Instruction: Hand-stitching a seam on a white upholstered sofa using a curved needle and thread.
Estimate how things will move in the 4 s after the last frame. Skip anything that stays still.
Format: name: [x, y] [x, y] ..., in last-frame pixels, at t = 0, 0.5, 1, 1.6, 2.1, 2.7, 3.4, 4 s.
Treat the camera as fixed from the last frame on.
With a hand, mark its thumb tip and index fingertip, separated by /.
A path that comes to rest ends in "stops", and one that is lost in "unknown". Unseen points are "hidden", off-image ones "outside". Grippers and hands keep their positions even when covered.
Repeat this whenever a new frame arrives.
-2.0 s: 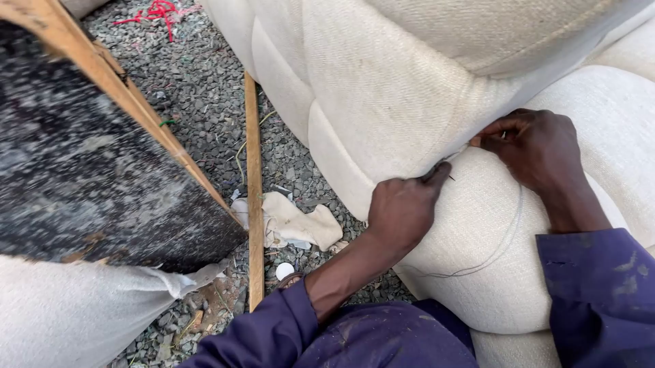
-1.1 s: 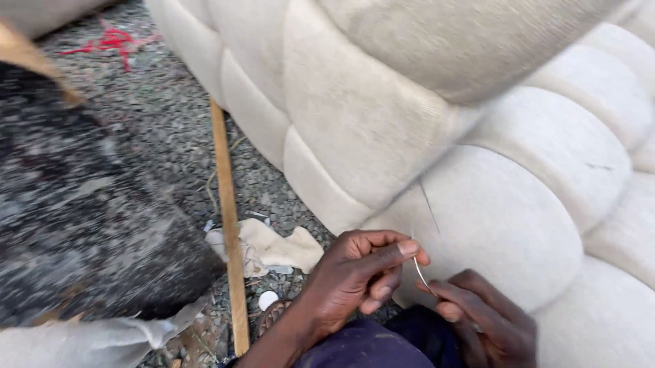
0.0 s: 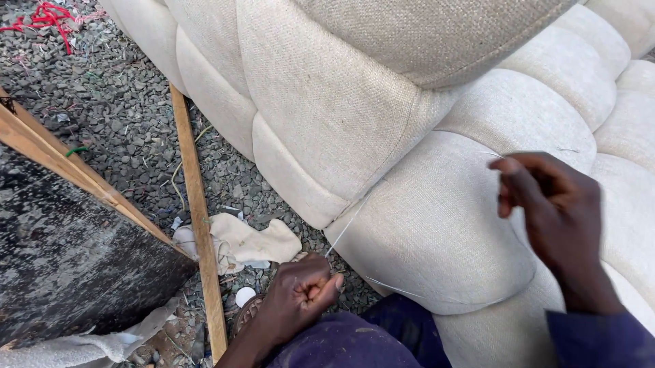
curved metal needle: [489, 154] [422, 140] hidden hidden hidden hidden hidden hidden
white sewing thread: [346, 228] [319, 244] [324, 268] [311, 289] [314, 288] [317, 281] [363, 260] [390, 239]
left hand: [337, 282]/[306, 300] [287, 291]/[254, 316] [280, 320]/[251, 342] [239, 336]/outside [246, 331]/[226, 363] [258, 321]/[237, 346] [369, 303]/[356, 311] [280, 272]/[279, 264]
right hand: [510, 167]/[498, 166] [428, 138]/[432, 136] [421, 139]/[422, 144] [421, 138]/[427, 135] [416, 148]/[420, 139] [402, 154]/[408, 127] [402, 154]/[403, 146] [409, 150]/[417, 146]

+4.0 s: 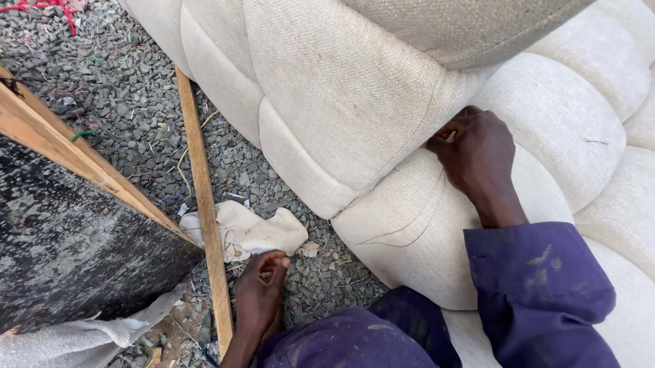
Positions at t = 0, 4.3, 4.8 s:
white sewing thread: [404, 233] [317, 261] [315, 281]
left hand: [292, 265]/[290, 256] [245, 339]/[247, 345] [237, 332]/outside
right hand: [427, 141]/[434, 137] [458, 148]/[444, 142] [453, 147]/[440, 145]

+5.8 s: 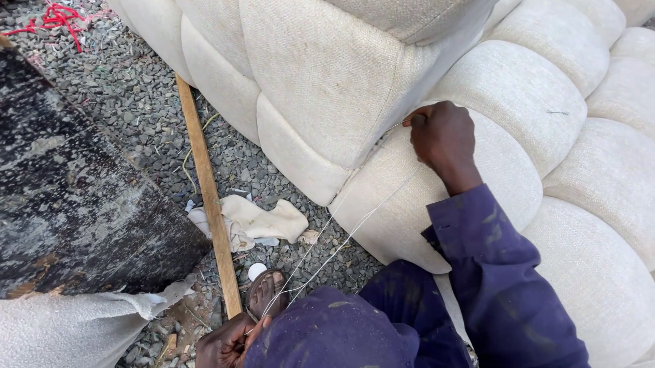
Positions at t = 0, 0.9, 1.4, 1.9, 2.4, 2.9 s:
white sewing thread: [325, 261] [320, 266] [331, 256] [333, 253] [338, 250] [387, 205]
left hand: [264, 320]/[254, 349] [266, 320]/[252, 351] [276, 318]/[260, 348] [279, 323]/[267, 343] [278, 316]/[272, 334] [318, 287]/[316, 302]
right hand: [416, 118]/[406, 128] [398, 128]/[393, 131] [412, 117]/[419, 113] [416, 118]/[421, 119] [401, 121]/[407, 119] [400, 126]/[407, 114]

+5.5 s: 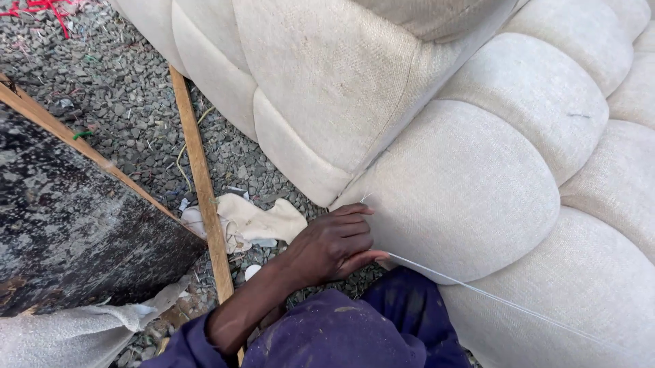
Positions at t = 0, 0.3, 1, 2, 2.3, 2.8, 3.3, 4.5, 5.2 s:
curved metal needle: hidden hidden [390, 136] hidden hidden [404, 136] hidden hidden [377, 297]
white sewing thread: [440, 275] [339, 190] [323, 192] [326, 198] [325, 194] [359, 214] [375, 222] hidden [395, 173]
left hand: [387, 256]/[355, 254] [342, 226]/[323, 249] [322, 217]/[309, 244] [326, 228]/[309, 251] [321, 221]/[301, 249] [365, 256]/[341, 276] [341, 237]/[364, 246] [323, 220]/[318, 227] [353, 287]/[354, 289]

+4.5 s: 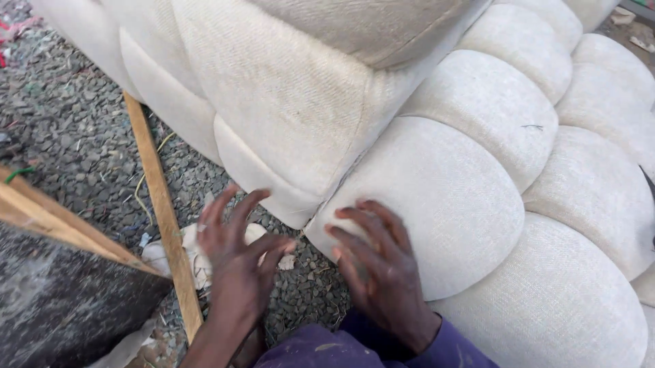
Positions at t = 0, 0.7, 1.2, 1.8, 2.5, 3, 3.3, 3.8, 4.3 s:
curved metal needle: hidden [357, 329] [420, 265] [481, 203] [364, 171] [344, 178] [340, 176] stops
white sewing thread: hidden [365, 197] [426, 289] [302, 248] [310, 254] [277, 277] [274, 278] [271, 278] [281, 264]
left hand: [297, 246]/[292, 253] [331, 321]/[334, 322] [363, 275]/[353, 275] [292, 304]/[266, 328] [278, 309]/[263, 334] [244, 320]/[223, 354] [243, 318]/[232, 350] [241, 317]/[228, 350] [241, 317]/[225, 352]
right hand: [336, 250]/[329, 233] [385, 339]/[369, 325] unknown

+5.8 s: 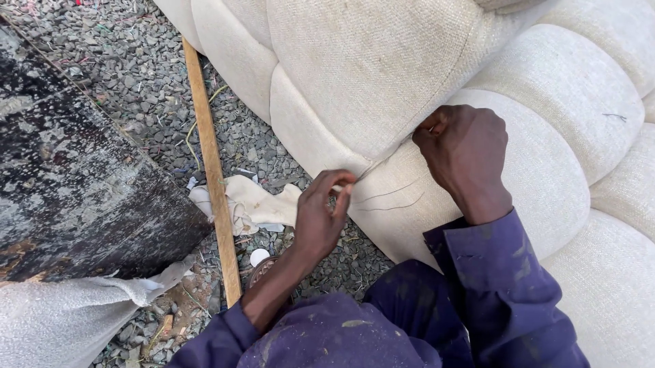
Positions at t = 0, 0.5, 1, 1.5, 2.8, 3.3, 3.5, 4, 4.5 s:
curved metal needle: hidden [441, 136] hidden hidden hidden hidden hidden [512, 206] [399, 149]
white sewing thread: [389, 201] [395, 197] [400, 197] [394, 198] [387, 154] [412, 301] [429, 306] [408, 265] [383, 215]
left hand: [347, 188]/[353, 179] [379, 168]/[379, 166] [379, 192]/[374, 186] [381, 164]/[389, 163] [412, 217]/[396, 203] [316, 292]/[301, 293] [310, 290]/[298, 297] [282, 276]/[282, 261] [377, 154]/[363, 158]

